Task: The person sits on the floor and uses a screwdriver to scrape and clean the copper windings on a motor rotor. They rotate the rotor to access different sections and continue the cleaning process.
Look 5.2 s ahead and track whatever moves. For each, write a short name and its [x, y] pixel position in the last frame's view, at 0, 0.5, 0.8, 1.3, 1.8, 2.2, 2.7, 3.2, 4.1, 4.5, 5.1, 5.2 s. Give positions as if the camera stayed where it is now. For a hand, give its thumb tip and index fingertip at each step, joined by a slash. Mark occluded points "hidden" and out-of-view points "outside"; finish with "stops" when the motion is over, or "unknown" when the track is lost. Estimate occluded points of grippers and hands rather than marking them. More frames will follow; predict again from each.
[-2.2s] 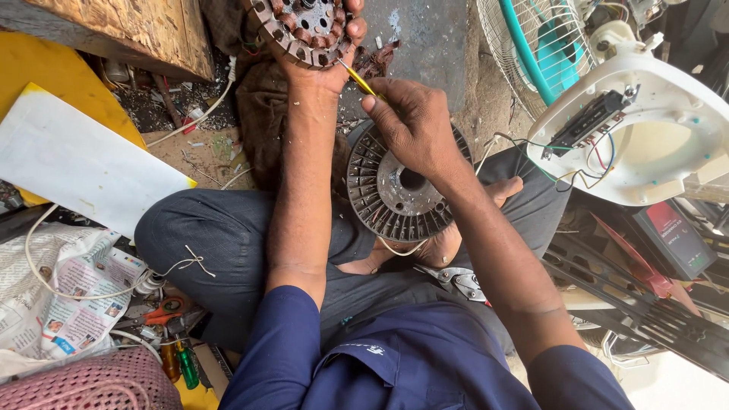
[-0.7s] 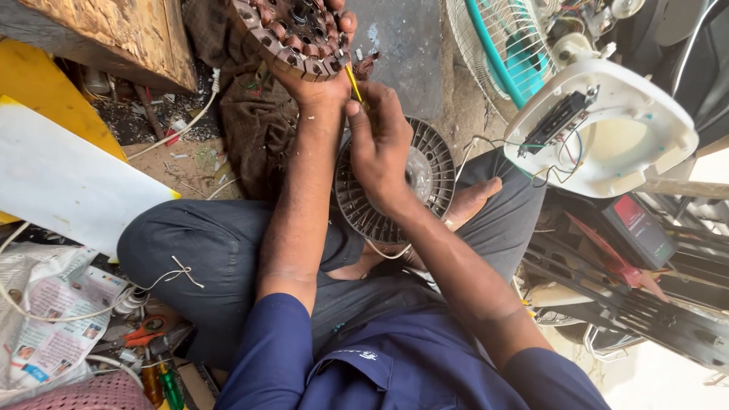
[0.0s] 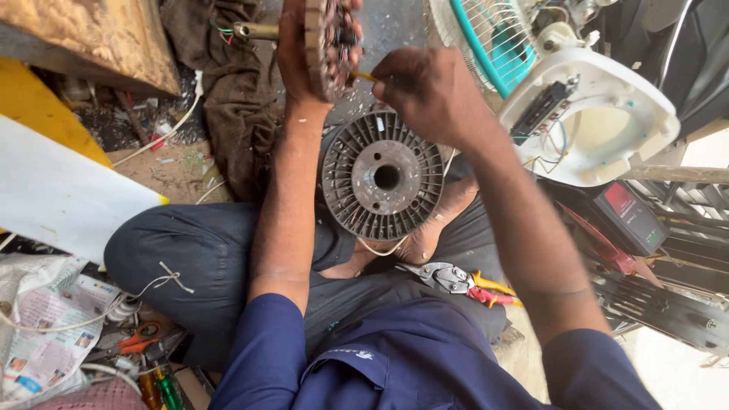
motor rotor with copper windings: [328, 43] [286, 25] [314, 15] outside outside outside outside outside [289, 11] [292, 16] [283, 21] [280, 23]
yellow-handled scraping tool: [363, 76] [361, 37] [359, 30] [368, 41] [350, 52] [352, 68] [385, 65] [372, 23] [349, 91] [348, 80] stops
left hand: [287, 4]/outside outside outside outside outside outside outside outside outside outside [260, 6]/outside [258, 6]/outside
right hand: [379, 88]/[377, 78] [341, 80]/[346, 39] [337, 71]/[339, 45] [352, 65]/[350, 57] [339, 64]/[340, 70] [345, 70]/[346, 74] [378, 85]/[382, 83] [367, 49]/[369, 24] [356, 113]/[354, 92] [352, 98]/[352, 84] [350, 103]/[346, 91] [353, 107]/[350, 93]

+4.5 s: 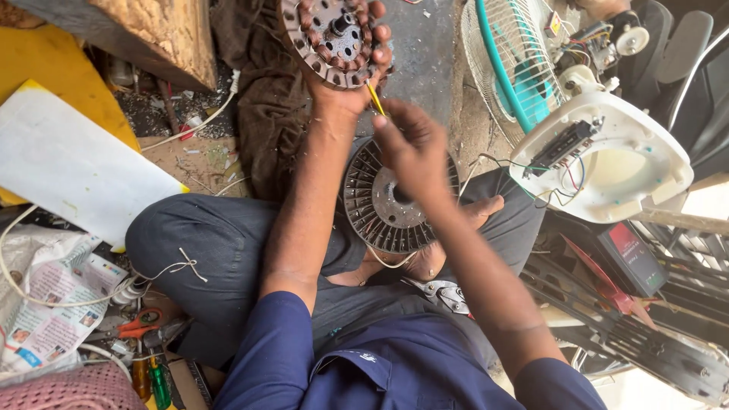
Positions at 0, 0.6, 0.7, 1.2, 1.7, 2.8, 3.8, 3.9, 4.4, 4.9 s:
motor rotor with copper windings: [330, 34] [322, 38] [319, 40] [336, 47] [336, 44] [358, 46] [310, 53] [309, 48] [313, 45] [333, 42]
yellow-handled scraping tool: [375, 99] [372, 100] [373, 101] [385, 102] [398, 102] [393, 86] [380, 63] [376, 71] [400, 77] [388, 84]
left hand: [305, 13]/[353, 1] [303, 22]/outside [301, 22]/[345, 4] [318, 20]/[363, 21] [322, 20]/[365, 17] [339, 23]/[379, 24] [288, 25]/[322, 23] [295, 22]/[335, 21] [305, 17]/[353, 24] [328, 26]/[370, 20]
right hand: [377, 116]/[378, 102] [376, 120]/[373, 109] [377, 124]/[375, 111] [384, 118]/[388, 103] [409, 125]/[415, 106] [376, 107]/[381, 105] [377, 80]/[384, 78] [371, 86]/[383, 77] [409, 92]/[406, 71] [390, 96]/[393, 76]

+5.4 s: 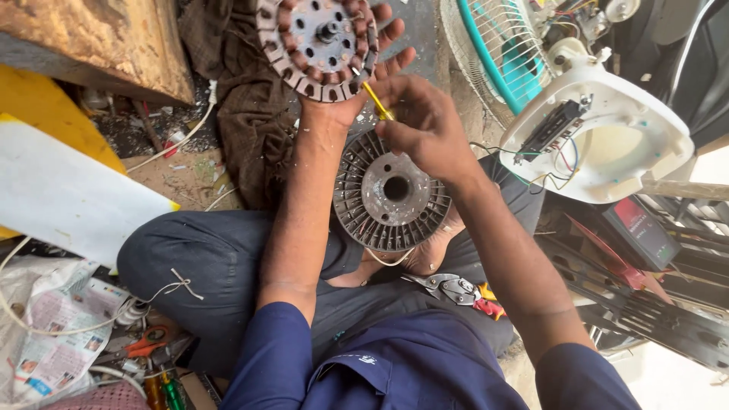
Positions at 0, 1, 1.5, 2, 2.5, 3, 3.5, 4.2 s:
motor rotor with copper windings: [318, 41] [346, 54] [312, 40] [318, 41] [335, 50] [273, 29] [323, 66] [323, 73]
yellow-handled scraping tool: [376, 100] [372, 98] [394, 88] [357, 85] [369, 112] [370, 174] [429, 147] [686, 77]
white and teal table fan: [569, 100] [569, 100] [569, 100] [569, 100] [569, 100] [569, 100] [569, 100] [575, 83]
left hand: [304, 25]/[358, 9] [323, 19]/[353, 11] [285, 24]/[316, 7] [290, 17]/[324, 2] [313, 21]/outside outside [322, 54]/[305, 21] [321, 59]/[309, 29]
right hand: [383, 130]/[374, 96] [384, 105]/[382, 100] [374, 110]/[388, 102] [345, 108]/[353, 85] [349, 115]/[354, 126] [370, 167]/[365, 168] [429, 152]/[425, 117] [650, 103]/[667, 95]

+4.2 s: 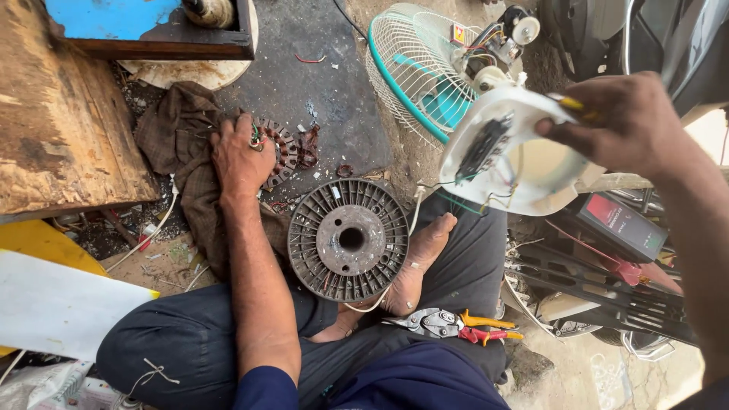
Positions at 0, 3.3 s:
yellow-handled scraping tool: [568, 102] [571, 33]
white and teal table fan: [484, 120] [517, 45]
right hand: [544, 132]/[561, 119] [536, 43]/[535, 41]

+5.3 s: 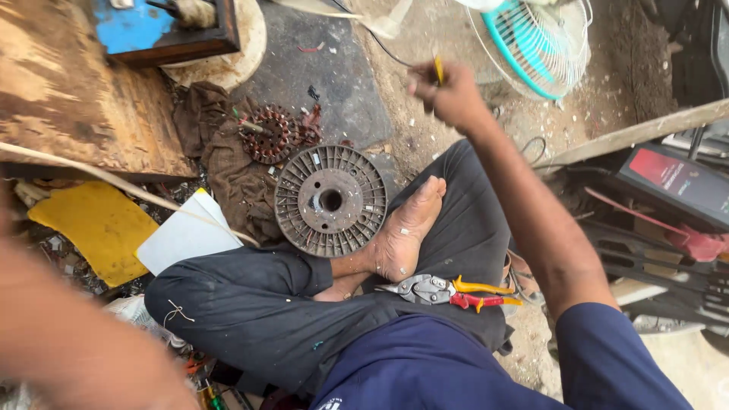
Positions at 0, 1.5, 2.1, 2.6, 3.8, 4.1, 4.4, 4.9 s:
yellow-handled scraping tool: [439, 71] [426, 97] [423, 102] [425, 106] hidden hidden hidden [408, 25]
white power cord: [114, 182] [327, 74] [327, 74] [327, 74] [336, 82] [344, 22] [370, 35] [429, 79]
left hand: [287, 150]/[306, 141] outside [243, 248]/[237, 240] [208, 284]/[199, 276] [147, 266]/[163, 234] [147, 269]/[162, 237] [147, 275]/[161, 243] [148, 297]/[151, 257]
right hand: [412, 82]/[418, 73] [404, 98]/[402, 90] [393, 99]/[393, 92] [397, 104]/[398, 97] [381, 40]/[374, 31] [369, 27]/[362, 13] [367, 20]/outside [360, 38]/[346, 12]

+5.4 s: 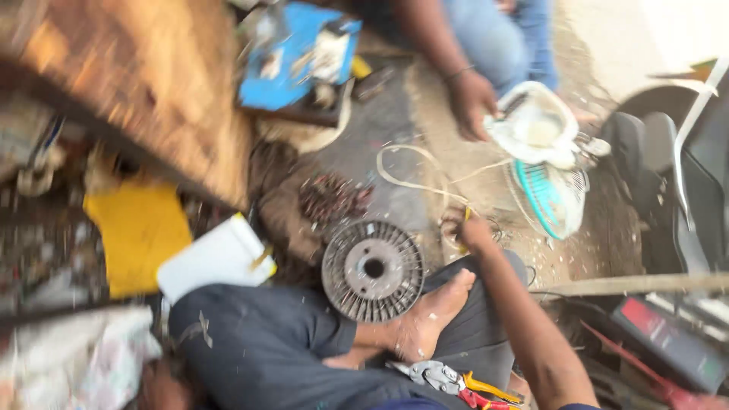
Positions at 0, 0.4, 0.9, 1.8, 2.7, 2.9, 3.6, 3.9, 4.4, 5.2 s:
yellow-handled scraping tool: [467, 215] [466, 226] [482, 242] hidden [498, 360] [436, 407] [459, 409] outside [429, 402] outside
white power cord: [416, 184] [435, 199] stops
white thread spool: hidden hidden hidden [395, 378] [458, 376] [410, 401] outside outside [381, 406] outside
left hand: [189, 353]/[161, 338] [465, 374]/[474, 285] [466, 347]/[479, 300] [381, 383]/[373, 358] [353, 387]/[356, 380] [347, 375]/[347, 365] outside/[390, 405] outside outside/[349, 409] [291, 404]/[303, 393]
right hand: [454, 216]/[446, 201] [451, 218]/[449, 211] [465, 226]/[464, 222] [428, 401]/[418, 350] [461, 394]/[450, 353] outside/[424, 389] outside outside outside/[379, 393] outside

